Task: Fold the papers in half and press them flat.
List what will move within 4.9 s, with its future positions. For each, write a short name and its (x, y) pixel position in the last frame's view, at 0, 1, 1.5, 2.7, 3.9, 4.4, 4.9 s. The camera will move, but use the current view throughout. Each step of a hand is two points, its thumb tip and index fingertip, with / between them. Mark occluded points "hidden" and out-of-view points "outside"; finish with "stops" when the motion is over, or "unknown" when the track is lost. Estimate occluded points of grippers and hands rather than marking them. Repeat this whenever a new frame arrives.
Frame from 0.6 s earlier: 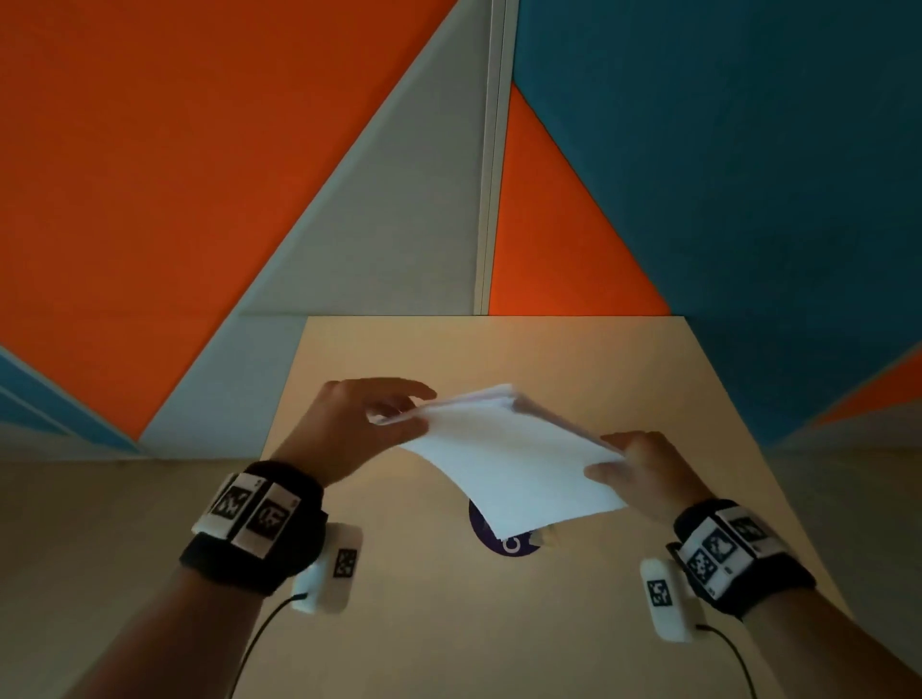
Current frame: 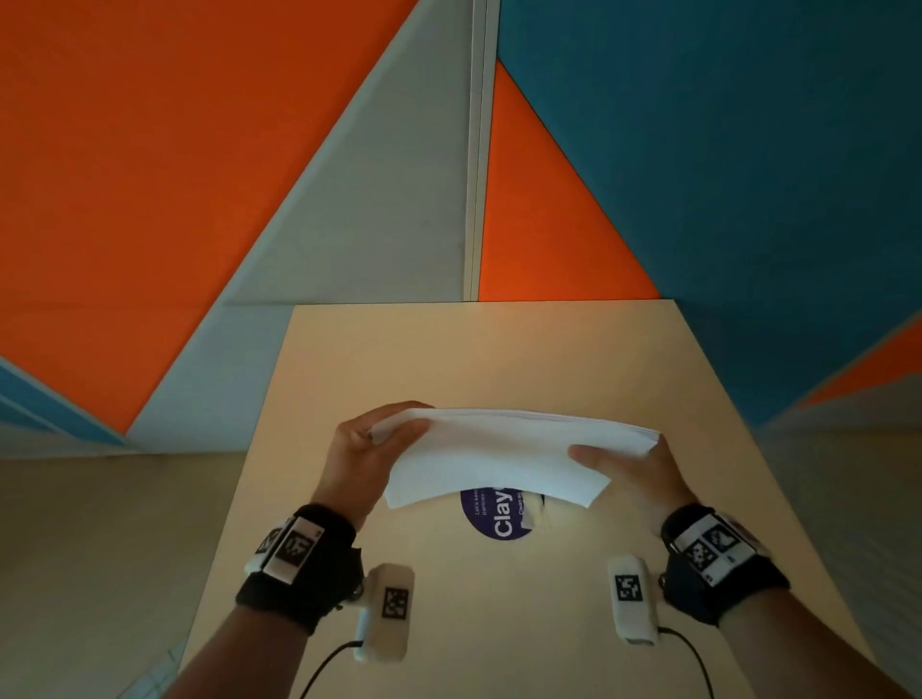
stack of white paper sheets: (504, 453) (498, 442) (501, 442) (513, 451) (517, 431) (515, 396) (509, 452)
left hand: (419, 423)/(430, 416) (415, 408)/(411, 414) (404, 401)/(409, 407) (431, 464)/(428, 461) (413, 468)/(413, 458) (446, 434)/(460, 417) (438, 435)/(451, 446)
right hand: (572, 457)/(579, 436) (606, 409)/(592, 418) (591, 417)/(585, 417) (562, 476)/(574, 453) (569, 476)/(573, 467) (546, 478)/(539, 481) (575, 469)/(580, 430)

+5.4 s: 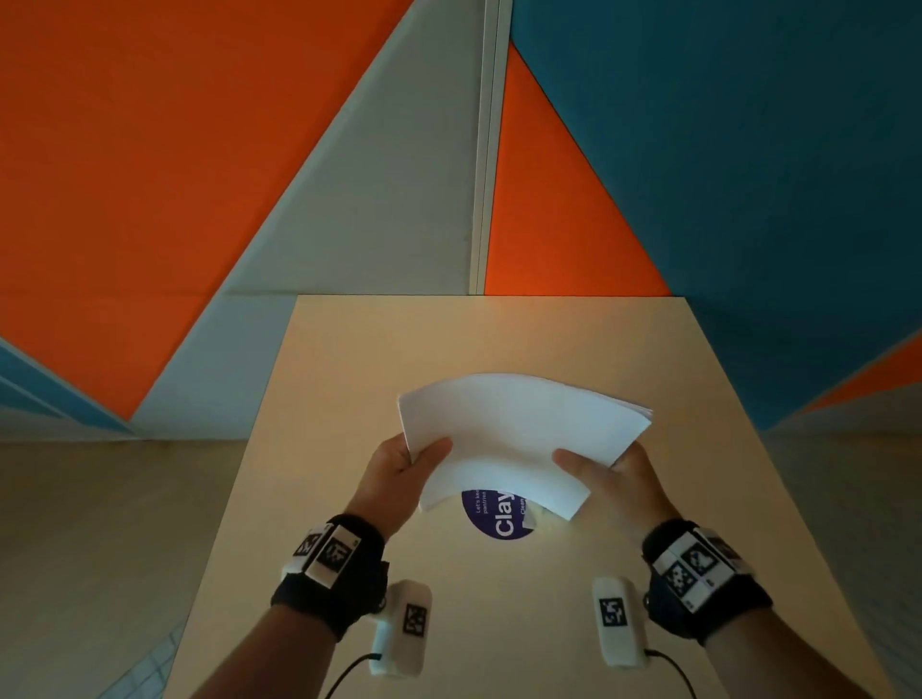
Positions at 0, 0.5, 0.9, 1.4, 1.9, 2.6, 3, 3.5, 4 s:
stack of white paper sheets: (511, 435) (518, 437) (515, 454) (512, 456) (507, 496) stops
left hand: (442, 441)/(457, 443) (447, 458)/(461, 457) (437, 491)/(445, 488) (446, 517)/(433, 524) (444, 561)/(436, 567) (446, 555)/(406, 533) (419, 567)/(422, 579) (413, 477)/(412, 471) (429, 439)/(429, 427)
right hand: (558, 456)/(564, 446) (563, 465)/(566, 451) (554, 478)/(557, 475) (565, 495)/(571, 490) (554, 535)/(576, 537) (552, 535)/(593, 518) (600, 551)/(607, 557) (610, 474)/(603, 481) (573, 418)/(569, 430)

